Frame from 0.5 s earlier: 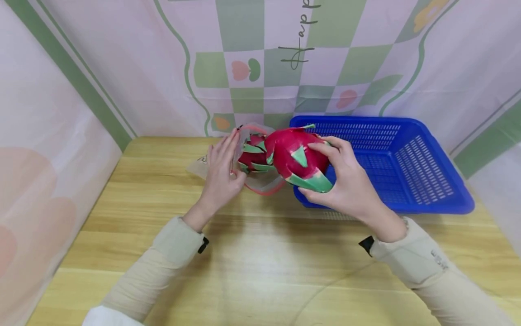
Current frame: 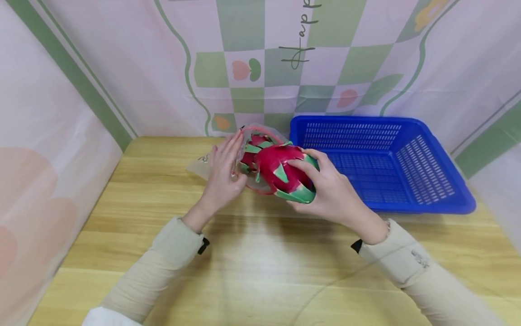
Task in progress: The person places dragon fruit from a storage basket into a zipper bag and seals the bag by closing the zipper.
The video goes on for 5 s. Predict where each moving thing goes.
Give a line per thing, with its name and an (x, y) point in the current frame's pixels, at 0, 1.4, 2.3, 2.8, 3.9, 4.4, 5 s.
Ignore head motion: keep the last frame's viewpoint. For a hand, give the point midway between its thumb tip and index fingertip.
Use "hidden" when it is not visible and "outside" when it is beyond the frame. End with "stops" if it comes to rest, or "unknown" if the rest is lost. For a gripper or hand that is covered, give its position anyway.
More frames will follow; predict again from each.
red dragon fruit with green leaves: (282, 169) (259, 163) (256, 162) (258, 161) (257, 162) (252, 159) (252, 160)
right hand: (300, 183) (267, 175) (265, 166) (271, 167) (270, 166) (263, 160) (262, 161)

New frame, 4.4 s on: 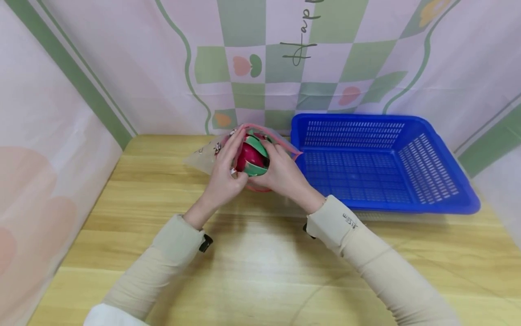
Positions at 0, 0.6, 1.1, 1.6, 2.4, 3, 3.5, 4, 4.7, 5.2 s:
red dragon fruit with green leaves: (252, 157) (254, 158) (251, 158) (247, 161) (245, 160) (238, 158) (240, 159) stops
left hand: (254, 151) (255, 150) (253, 152) (248, 153) (244, 151) (244, 154) (247, 155) (248, 160) (248, 159) (247, 155)
right hand: (263, 159) (263, 159) (261, 160) (262, 163) (258, 163) (249, 158) (249, 158) (247, 156) (246, 155) (250, 158)

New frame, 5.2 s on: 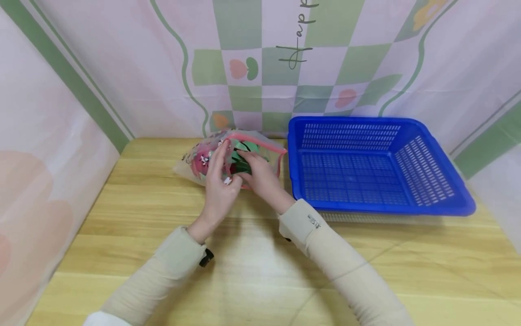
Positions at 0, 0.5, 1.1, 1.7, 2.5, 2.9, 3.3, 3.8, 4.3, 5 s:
red dragon fruit with green leaves: (239, 164) (235, 167) (226, 173) stops
left hand: (244, 158) (242, 163) (254, 176) (264, 183) (257, 192) (255, 190) (260, 188) (264, 191) (267, 198) (265, 193)
right hand: (247, 161) (254, 171) (263, 202) (265, 196) (262, 208) (259, 204) (267, 200) (271, 202) (279, 197) (276, 191)

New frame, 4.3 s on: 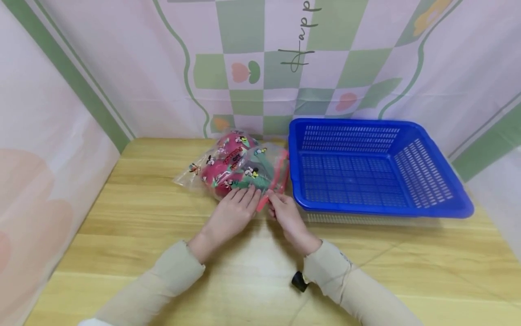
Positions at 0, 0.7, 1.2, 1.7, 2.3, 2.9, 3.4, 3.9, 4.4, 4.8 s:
left hand: (268, 199) (266, 195) (266, 196) (264, 197) (260, 194) (261, 195) (276, 201) (265, 189) stops
right hand: (280, 199) (277, 193) (271, 198) (272, 195) (273, 182) (274, 175) (280, 178) (276, 179) (276, 179) (280, 174)

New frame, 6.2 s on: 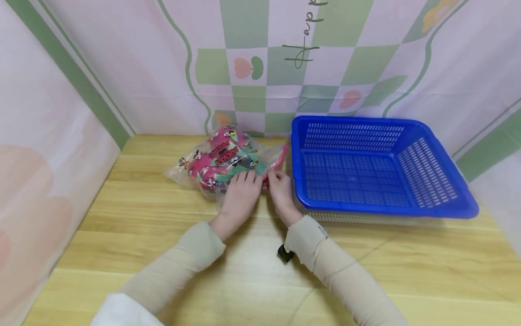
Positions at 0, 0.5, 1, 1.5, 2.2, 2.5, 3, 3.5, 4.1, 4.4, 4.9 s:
left hand: (267, 181) (267, 182) (262, 185) (259, 189) (258, 190) (260, 191) (261, 191) (263, 194) (263, 182) (229, 151) (204, 143)
right hand: (277, 174) (281, 170) (285, 165) (291, 162) (292, 160) (292, 162) (294, 156) (290, 162) (278, 177) (274, 179) (265, 177)

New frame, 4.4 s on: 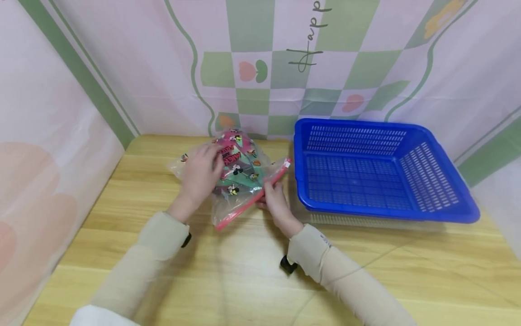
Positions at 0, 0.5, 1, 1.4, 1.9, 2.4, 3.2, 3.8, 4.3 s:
red dragon fruit with green leaves: (226, 177) (226, 177) (219, 177) (220, 178) (220, 179) (218, 178) (203, 175) stops
clear printed zipper bag with pink seal: (232, 170) (232, 171) (231, 170) (231, 170) (233, 169) (231, 169) (217, 164) stops
left hand: (233, 152) (208, 145) (211, 149) (215, 153) (218, 157) (214, 158) (196, 157) (189, 156) (192, 155)
right hand: (276, 181) (268, 179) (266, 173) (261, 171) (260, 173) (252, 170) (239, 164) stops

